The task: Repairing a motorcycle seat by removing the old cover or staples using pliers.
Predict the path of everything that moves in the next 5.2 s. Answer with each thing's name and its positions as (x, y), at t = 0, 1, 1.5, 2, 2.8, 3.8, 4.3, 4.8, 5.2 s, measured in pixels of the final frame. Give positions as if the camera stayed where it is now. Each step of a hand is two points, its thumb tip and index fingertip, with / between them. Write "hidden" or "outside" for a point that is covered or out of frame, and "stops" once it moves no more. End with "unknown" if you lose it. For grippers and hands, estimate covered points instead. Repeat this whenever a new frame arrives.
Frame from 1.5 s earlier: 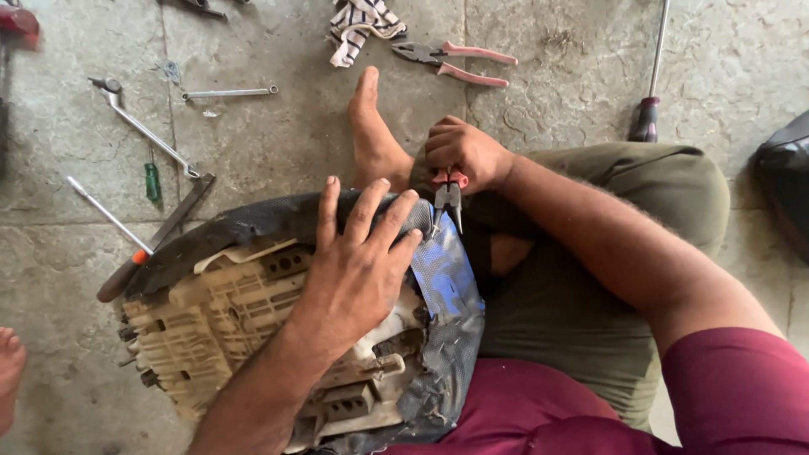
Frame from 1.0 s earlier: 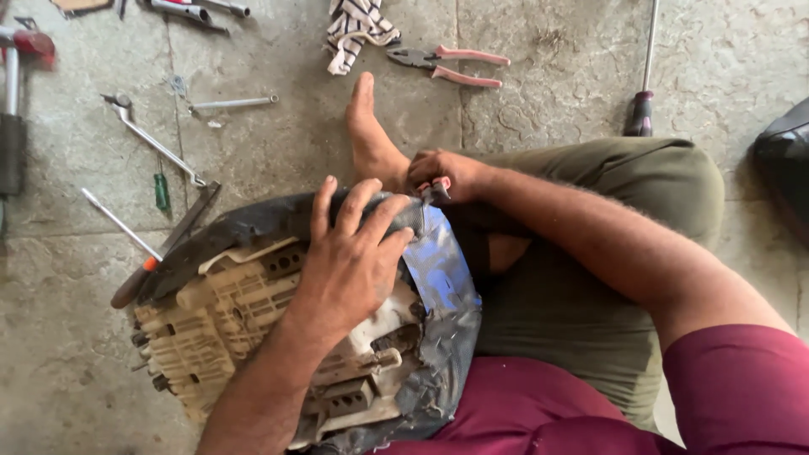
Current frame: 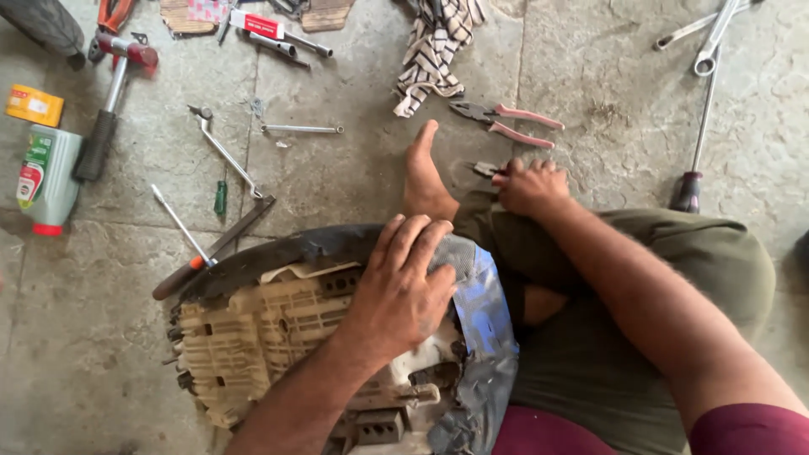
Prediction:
red-handled needle-nose pliers: (497, 172) (487, 179) (487, 179) (487, 179) (487, 179) (501, 153) (488, 162) (509, 154) (508, 126)
motorcycle seat with worn black and blue cover: (344, 344) (312, 345) (327, 303) (339, 269) (301, 331) (364, 324) (344, 330) (332, 357) (332, 357)
left hand: (456, 285)/(439, 277) (465, 295)/(455, 283) unknown
right hand: (496, 179)/(518, 167) (413, 138)/(418, 138) unknown

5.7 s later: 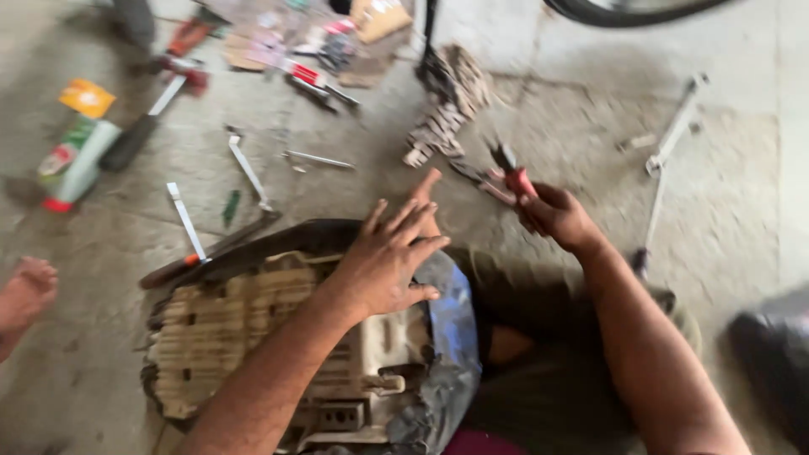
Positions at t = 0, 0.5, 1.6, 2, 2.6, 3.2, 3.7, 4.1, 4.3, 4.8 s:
red-handled needle-nose pliers: (516, 176) (555, 212) (512, 233) (507, 232) (501, 204) (485, 210) (496, 257) (507, 275) (498, 263) (500, 200)
motorcycle seat with worn black and blue cover: (316, 339) (336, 312) (346, 302) (348, 296) (347, 290) (339, 291) (247, 306) (247, 306) (247, 306) (337, 286)
left hand: (439, 300)/(446, 234) (440, 270)/(435, 258) (466, 229)/(449, 232) (466, 232)/(450, 230) (469, 230)/(455, 231) (460, 226)/(447, 229) (379, 53)/(355, 9) outside outside (452, 259)/(443, 197)
right hand: (525, 203)/(514, 197) (527, 293)/(526, 274) (519, 313)/(535, 299) (515, 319)/(531, 306) (503, 270)/(511, 263) (492, 263)/(496, 258) (536, 273)/(533, 269) (557, 285)/(551, 279) (549, 281)/(539, 273) (502, 259)/(506, 254)

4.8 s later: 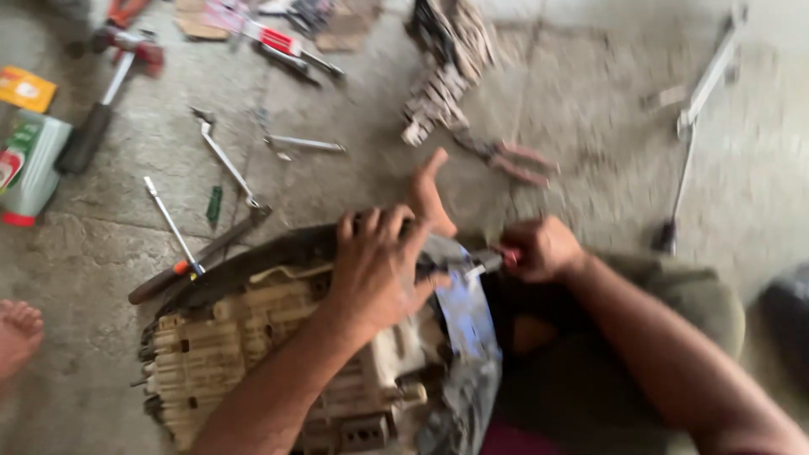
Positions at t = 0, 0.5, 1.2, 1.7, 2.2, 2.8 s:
red-handled needle-nose pliers: (496, 258) (489, 258) (480, 253) (472, 247) (488, 259) (454, 263)
motorcycle seat with worn black and blue cover: (322, 348) (348, 347) (347, 348) (339, 340) (332, 345) (329, 338)
left hand: (450, 288)/(432, 220) (448, 252)/(435, 232) (449, 249)/(434, 241) (448, 246)/(434, 237) (446, 246)/(431, 234) (438, 249)/(451, 224)
right hand: (509, 255)/(513, 250) (497, 251)/(509, 247) (482, 243)/(495, 238) (478, 248)/(474, 240) (493, 253)/(489, 245) (445, 279)/(451, 266)

